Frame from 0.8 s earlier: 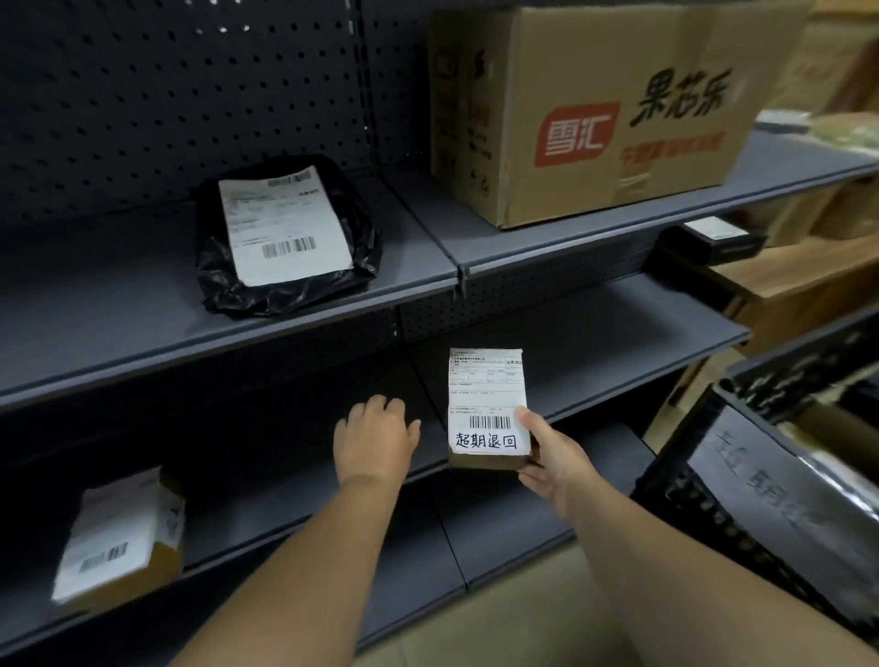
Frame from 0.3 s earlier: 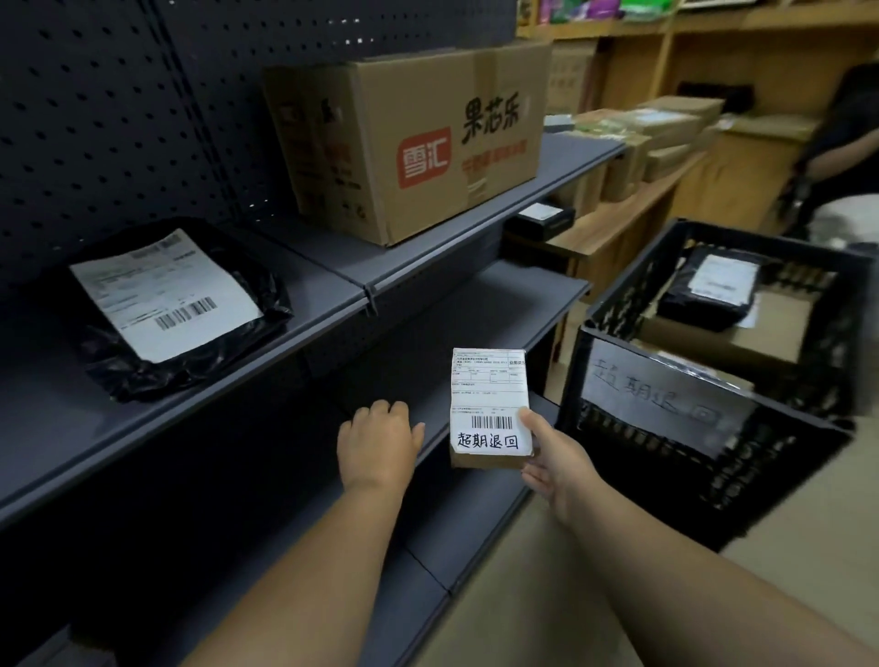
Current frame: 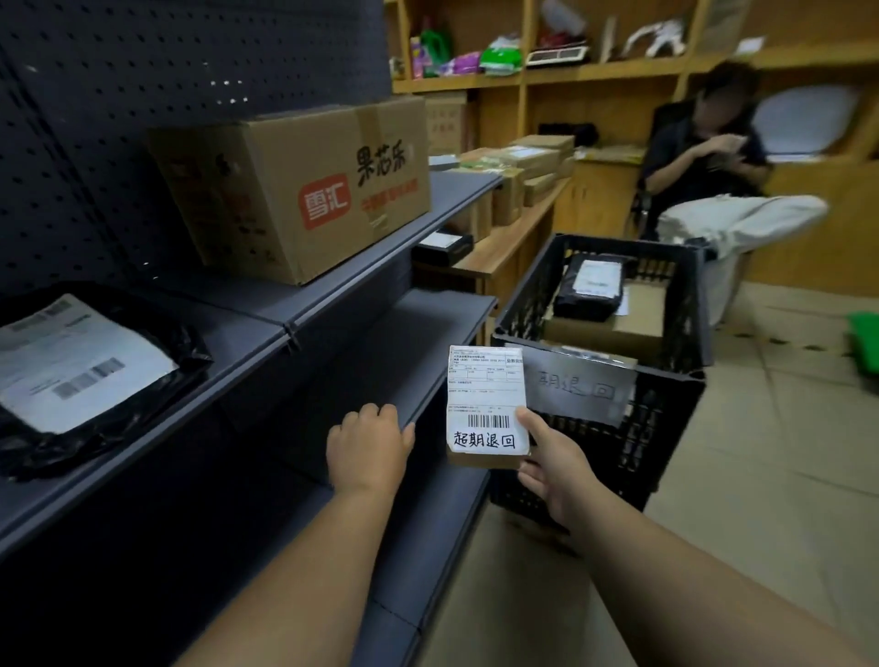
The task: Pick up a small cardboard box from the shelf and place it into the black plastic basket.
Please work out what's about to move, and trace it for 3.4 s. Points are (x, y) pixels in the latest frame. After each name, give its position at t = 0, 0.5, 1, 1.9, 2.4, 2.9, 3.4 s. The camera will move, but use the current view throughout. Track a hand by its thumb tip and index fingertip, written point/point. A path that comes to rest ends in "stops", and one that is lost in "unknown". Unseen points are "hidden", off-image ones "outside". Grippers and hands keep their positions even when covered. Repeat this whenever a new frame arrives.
small cardboard box with white label: (488, 407) (594, 328) (649, 262) (637, 289) (594, 322) (581, 342) (576, 343)
left hand: (408, 417)/(387, 418) (509, 345)/(485, 345) (567, 271)/(546, 274) (599, 261)/(593, 279) (574, 310)/(578, 315) (559, 334)/(566, 333) (554, 339)/(560, 342)
right hand: (517, 409)/(511, 424) (624, 341)/(612, 353) (672, 271)/(660, 286) (658, 293)/(645, 309) (611, 320)/(603, 338) (598, 345)/(590, 356) (591, 349)/(593, 354)

